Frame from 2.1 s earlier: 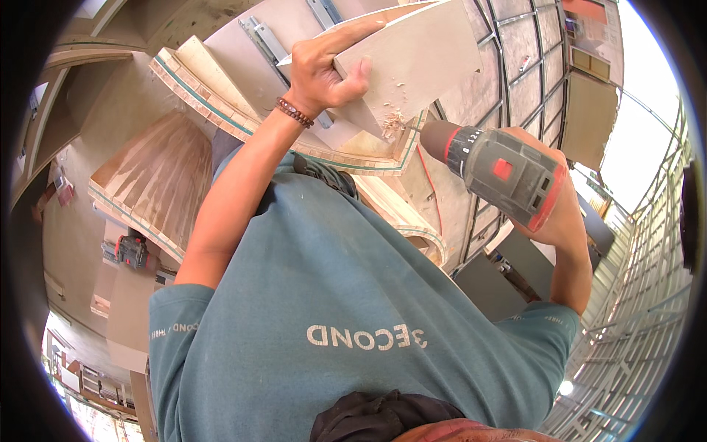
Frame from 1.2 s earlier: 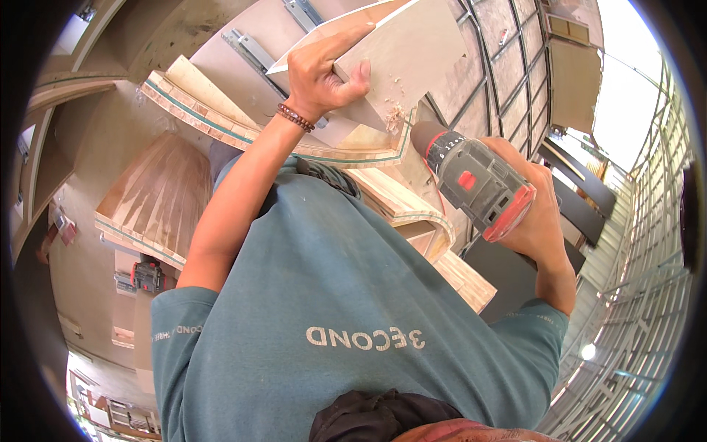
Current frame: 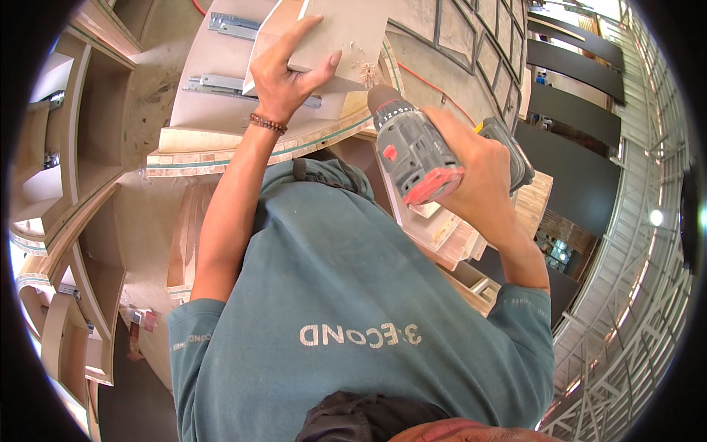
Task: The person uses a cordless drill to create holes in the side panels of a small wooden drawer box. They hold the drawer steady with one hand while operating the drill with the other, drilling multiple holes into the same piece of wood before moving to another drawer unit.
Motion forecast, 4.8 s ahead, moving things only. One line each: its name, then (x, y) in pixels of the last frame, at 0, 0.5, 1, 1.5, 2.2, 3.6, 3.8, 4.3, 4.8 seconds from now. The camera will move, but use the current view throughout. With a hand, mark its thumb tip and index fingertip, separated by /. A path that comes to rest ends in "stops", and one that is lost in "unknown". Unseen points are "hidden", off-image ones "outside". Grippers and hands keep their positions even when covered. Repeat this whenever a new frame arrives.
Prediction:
grey and red cordless drill: (415, 152) (434, 147) (447, 135) (451, 130) (464, 73) (450, 105) (462, 72) (464, 66) (460, 85)
small wooden drawer box: (331, 42) (333, 34) (336, 33) (336, 36) (335, 38) (332, 30) stops
right hand: (417, 169)/(425, 120) (424, 177)/(435, 114) (436, 170)/(442, 106) (449, 164)/(447, 99) (478, 109)/(470, 50) (461, 131)/(446, 74) (467, 110)/(460, 54) (475, 102)/(480, 50) (466, 118)/(470, 71)

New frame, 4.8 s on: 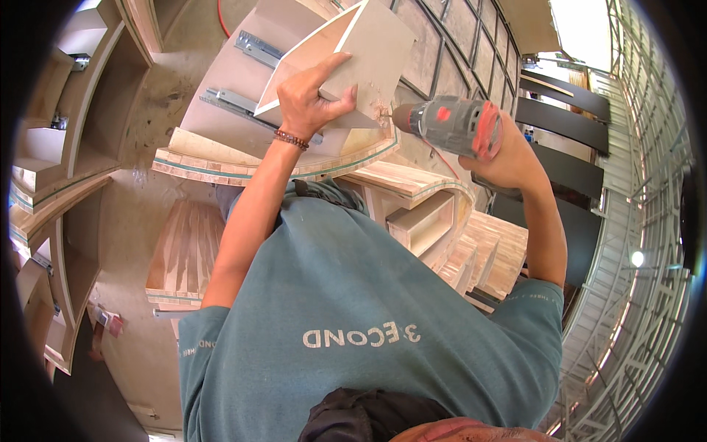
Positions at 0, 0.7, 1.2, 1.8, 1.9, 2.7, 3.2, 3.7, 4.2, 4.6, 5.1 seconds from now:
grey and red cordless drill: (456, 127) (507, 139) (488, 142) (483, 110) (479, 91) (486, 45) (492, 42) (495, 41) (499, 47) (489, 41) (490, 42)
small wooden drawer box: (349, 64) (358, 64) (346, 78) (346, 61) (343, 59) (357, 66) (362, 68) (365, 69) (365, 68) (363, 69) (360, 67)
left hand: (349, 86)/(345, 56) (347, 87)/(324, 45) (265, 140)/(224, 117) (375, 47)/(354, 13) (381, 43)/(356, 7) (381, 51)/(359, 10) (382, 51)/(362, 10) (381, 59)/(362, 14) (380, 66)/(359, 15) (382, 67)/(363, 17) (386, 58)/(376, 21)
right hand: (460, 156)/(465, 116) (487, 160)/(488, 131) (471, 151)/(471, 134) (471, 126)/(485, 99) (470, 114)/(486, 79) (488, 74)/(490, 31) (497, 70)/(488, 24) (496, 62)/(472, 28) (489, 58)/(474, 33) (480, 56)/(463, 32) (501, 66)/(481, 19)

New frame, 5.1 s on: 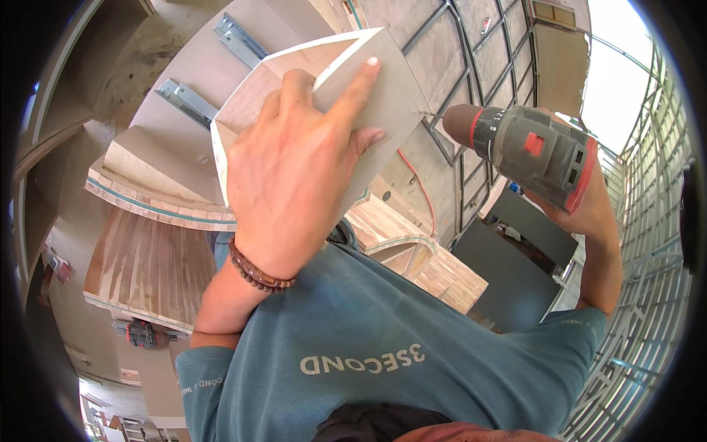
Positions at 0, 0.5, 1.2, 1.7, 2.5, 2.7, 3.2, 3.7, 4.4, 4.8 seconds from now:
grey and red cordless drill: (532, 152) (527, 147) (540, 177) (544, 178) (543, 191) (544, 198) (533, 190) (520, 168) (521, 174) (507, 207)
small wooden drawer box: (337, 116) (334, 122) (348, 120) (349, 124) (340, 122) (345, 120) (345, 121) (336, 124) stops
right hand: (528, 189)/(539, 116) (522, 188)/(530, 115) (522, 206)/(526, 143) (521, 211)/(530, 144) (520, 191)/(519, 151) (519, 189)/(519, 155) (507, 196)/(511, 152) (511, 197)/(506, 143) (506, 196)/(507, 143) (494, 216)/(505, 163)

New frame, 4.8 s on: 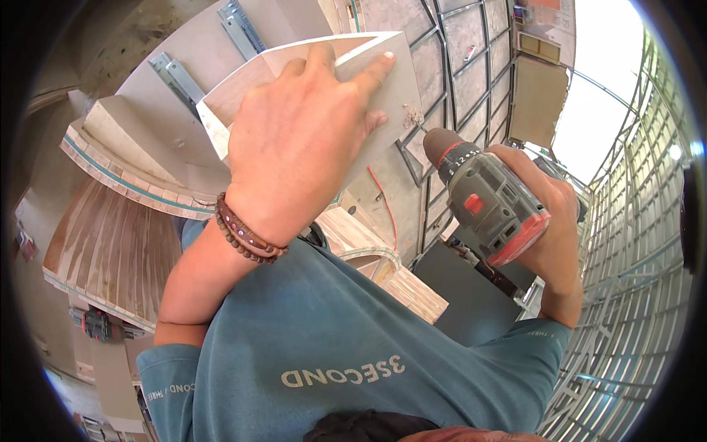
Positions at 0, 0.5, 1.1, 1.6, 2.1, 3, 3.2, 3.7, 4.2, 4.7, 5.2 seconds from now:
grey and red cordless drill: (492, 201) (475, 188) (458, 197) (461, 194) (482, 183) (522, 176) (529, 162) (513, 135) (500, 116) stops
left hand: (371, 117)/(390, 63) (371, 119)/(388, 65) (372, 121)/(387, 67) (371, 122)/(384, 70) (371, 118)/(388, 67) (371, 116)/(385, 62) (371, 116)/(385, 62) (376, 100)/(376, 59) (375, 92)/(364, 54) stops
right hand: (478, 211)/(491, 159) (472, 212)/(481, 158) (447, 219)/(476, 164) (449, 219)/(478, 166) (471, 206)/(481, 153) (509, 201)/(515, 150) (508, 201)/(507, 159) (502, 168)/(498, 144) (493, 152)/(486, 127) (503, 149)/(495, 128) (499, 150)/(490, 126)

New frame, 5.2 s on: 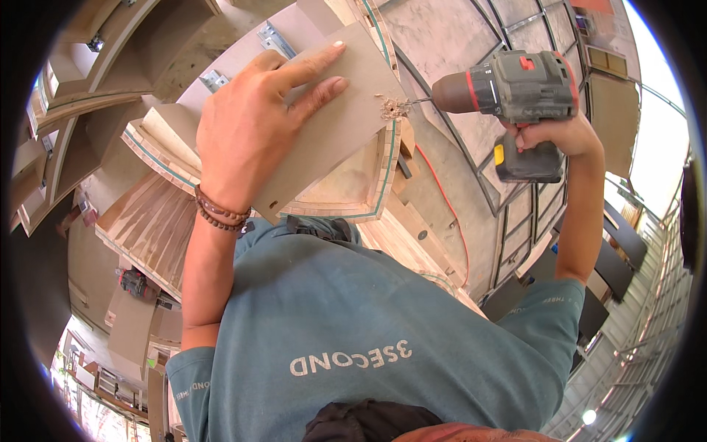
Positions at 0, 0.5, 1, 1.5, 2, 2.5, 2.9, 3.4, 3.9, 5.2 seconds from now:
grey and red cordless drill: (525, 95) (523, 95) (504, 117) (469, 160) (486, 152) (508, 137) (508, 121) (553, 187) (448, 231) (427, 315)
left hand: (338, 85)/(331, 54) (338, 87)/(335, 55) (338, 85)/(334, 58) (346, 86)/(347, 54) (346, 86)/(349, 53) (340, 87)/(349, 57) (345, 83)/(351, 52) (335, 80)/(336, 41) (198, 128)/(202, 81) (198, 107)/(219, 105)
right hand: (527, 145)/(513, 116) (532, 142)/(523, 73) (516, 152)/(500, 83) (460, 193)/(460, 126) (466, 190)/(465, 112) (500, 185)/(499, 121) (510, 178)/(509, 113) (524, 227)/(554, 176) (424, 253)/(445, 237) (398, 267)/(419, 259)

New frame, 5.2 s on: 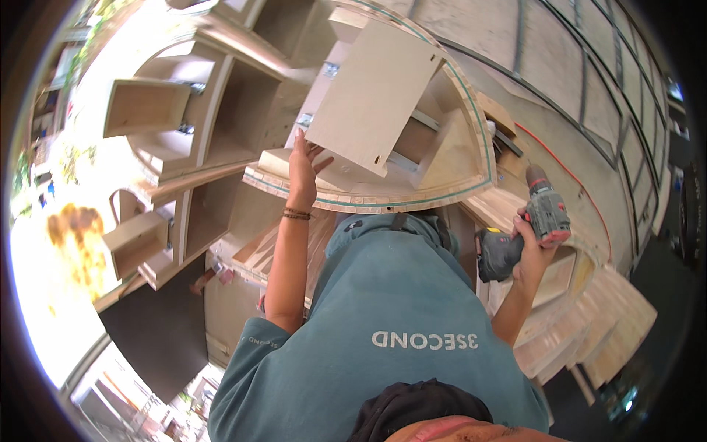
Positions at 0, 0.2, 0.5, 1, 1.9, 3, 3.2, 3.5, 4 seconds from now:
grey and red cordless drill: (536, 221) (505, 237) (472, 220) (484, 169) (500, 169) (469, 143) stops
small wooden drawer box: (373, 97) (373, 97) (392, 96) (382, 92) (443, 121) (416, 121) (432, 141) (378, 110) (259, 52)
left hand: (296, 131)/(315, 131) (313, 128)/(342, 146) (340, 114)/(382, 132) (330, 115)/(359, 127) (230, 117)/(247, 118) (391, 79)/(398, 69) (398, 85)/(399, 80) (322, 35)/(333, 22) (296, 6)/(322, 0)
right hand: (518, 219)/(537, 206) (502, 225)/(522, 216) (485, 194)/(512, 190) (469, 149)/(483, 144) (486, 166)/(504, 173) (329, 155)/(387, 183) (341, 134)/(398, 170) (293, 116)/(337, 135) (258, 67)/(258, 72)

